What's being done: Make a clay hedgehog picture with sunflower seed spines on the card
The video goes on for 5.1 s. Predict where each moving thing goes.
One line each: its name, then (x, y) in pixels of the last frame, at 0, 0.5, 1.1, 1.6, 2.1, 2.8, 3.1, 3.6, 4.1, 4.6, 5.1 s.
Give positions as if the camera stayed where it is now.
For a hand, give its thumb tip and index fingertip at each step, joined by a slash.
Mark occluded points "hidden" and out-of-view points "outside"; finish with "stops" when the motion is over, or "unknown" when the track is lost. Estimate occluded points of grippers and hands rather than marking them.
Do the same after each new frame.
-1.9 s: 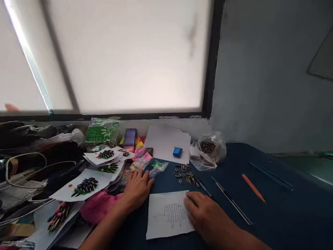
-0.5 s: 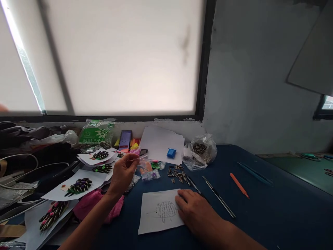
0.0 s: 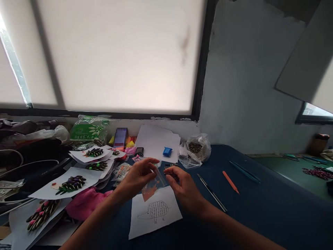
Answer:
small clear bag of peach clay: (153, 187) (151, 191) (153, 188) (160, 180) (157, 184) (159, 181) stops
left hand: (158, 173)/(160, 163) (160, 183)/(157, 187) (156, 175)/(155, 183) (146, 192)/(149, 192) (159, 172)/(158, 174) (162, 179)/(157, 180) (161, 179)/(157, 177) (159, 186)/(159, 180) (158, 189)/(158, 180) (160, 184)/(154, 182) (163, 180)/(156, 184)
right hand: (164, 173)/(161, 175) (159, 183)/(162, 188) (160, 189)/(164, 190) (167, 182)/(172, 183) (162, 180)/(166, 184) (165, 183)/(161, 187) (163, 191)/(157, 189) (163, 187)/(161, 192) (162, 187)/(160, 189) (164, 178)/(162, 187) (166, 184)/(157, 186)

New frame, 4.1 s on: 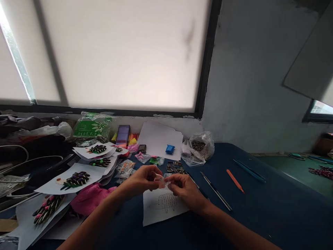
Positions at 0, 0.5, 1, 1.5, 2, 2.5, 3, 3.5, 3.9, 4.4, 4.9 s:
left hand: (162, 186)/(162, 178) (164, 181)/(158, 179) (167, 177)/(160, 182) (166, 187)/(160, 180) (170, 179)/(161, 174) (166, 184)/(163, 177) (165, 182)/(161, 175) (168, 179)/(161, 174) (167, 179)/(160, 177) (167, 176)/(160, 175) (169, 174)/(163, 173)
right hand: (166, 184)/(164, 186) (168, 175)/(166, 184) (170, 181)/(161, 184) (168, 183)/(165, 189) (164, 183)/(164, 190) (165, 182)/(164, 186) (166, 183)/(160, 186) (166, 184)/(164, 189) (166, 185)/(161, 190) (163, 187)/(163, 192) (164, 183)/(164, 188)

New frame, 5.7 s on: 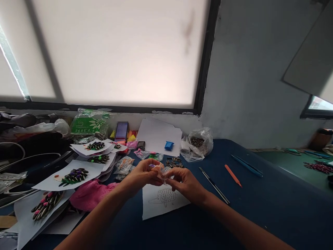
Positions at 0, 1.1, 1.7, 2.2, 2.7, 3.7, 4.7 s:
small clear bag of peach clay: (162, 172) (164, 174) (160, 169) (151, 169) hidden hidden hidden
small piece of peach clay: hidden hidden hidden (171, 167) (168, 172) (166, 171) (178, 163)
left hand: (167, 170)/(161, 165) (165, 171)/(164, 165) (160, 163)/(158, 160) (153, 162)/(152, 167) (163, 164)/(167, 166) (171, 168)/(166, 171) (163, 172)/(164, 170)
right hand: (163, 180)/(161, 182) (166, 183)/(162, 188) (168, 173)/(167, 174) (174, 167)/(173, 167) (166, 173)/(166, 175) (165, 171)/(166, 174) (178, 163)/(177, 168)

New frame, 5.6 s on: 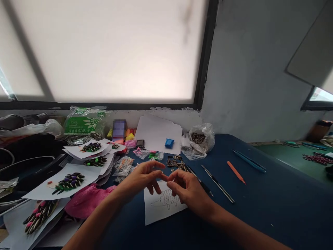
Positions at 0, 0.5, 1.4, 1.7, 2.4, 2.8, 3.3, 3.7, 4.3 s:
small piece of peach clay: (168, 181) (169, 181) (162, 194) (161, 197) (158, 205) stops
left hand: (167, 170)/(166, 168) (174, 178)/(174, 180) (161, 195)/(162, 195) (157, 200)/(162, 203) (158, 184)/(158, 189) (137, 161)/(138, 152) (139, 169)/(140, 169) (136, 171)/(137, 169) (141, 169)/(140, 168)
right hand: (166, 181)/(167, 184) (165, 182)/(165, 190) (176, 173)/(175, 172) (172, 182)/(171, 183) (172, 187)/(169, 186) (166, 182)/(170, 184) (168, 180)/(167, 186) (164, 183)/(169, 189) (152, 181)/(152, 184)

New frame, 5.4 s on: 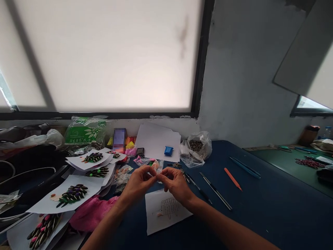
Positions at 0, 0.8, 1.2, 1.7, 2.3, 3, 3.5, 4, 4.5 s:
small clear bag of peach clay: (156, 169) (155, 176) (158, 176) (157, 174) (150, 173) (136, 182) stops
left hand: (160, 175)/(156, 178) (158, 176)/(155, 179) (160, 176)/(158, 179) (158, 172)/(157, 177) (145, 170)/(150, 169) (155, 192)/(157, 193) (151, 191)/(153, 195) (156, 198)/(161, 197) (157, 226)/(162, 198)
right hand: (155, 173)/(157, 179) (154, 175)/(154, 176) (159, 176)/(159, 182) (158, 177)/(156, 176) (161, 178)/(160, 174) (177, 197)/(171, 194) (171, 209)/(166, 212) (171, 223)/(163, 216) (169, 217)/(163, 212)

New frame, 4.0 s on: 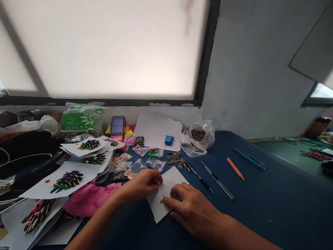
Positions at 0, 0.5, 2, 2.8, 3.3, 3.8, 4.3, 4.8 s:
left hand: (156, 187)/(161, 185) (156, 213)/(162, 187) (152, 216)/(160, 187) (153, 215)/(161, 186) (157, 214)/(161, 187) stops
right hand: (171, 211)/(163, 204) (169, 205)/(163, 200) (161, 221)/(159, 211) (166, 201)/(158, 200) (176, 205)/(159, 203) (177, 206)/(161, 201) (178, 205)/(162, 198) (178, 209)/(161, 204)

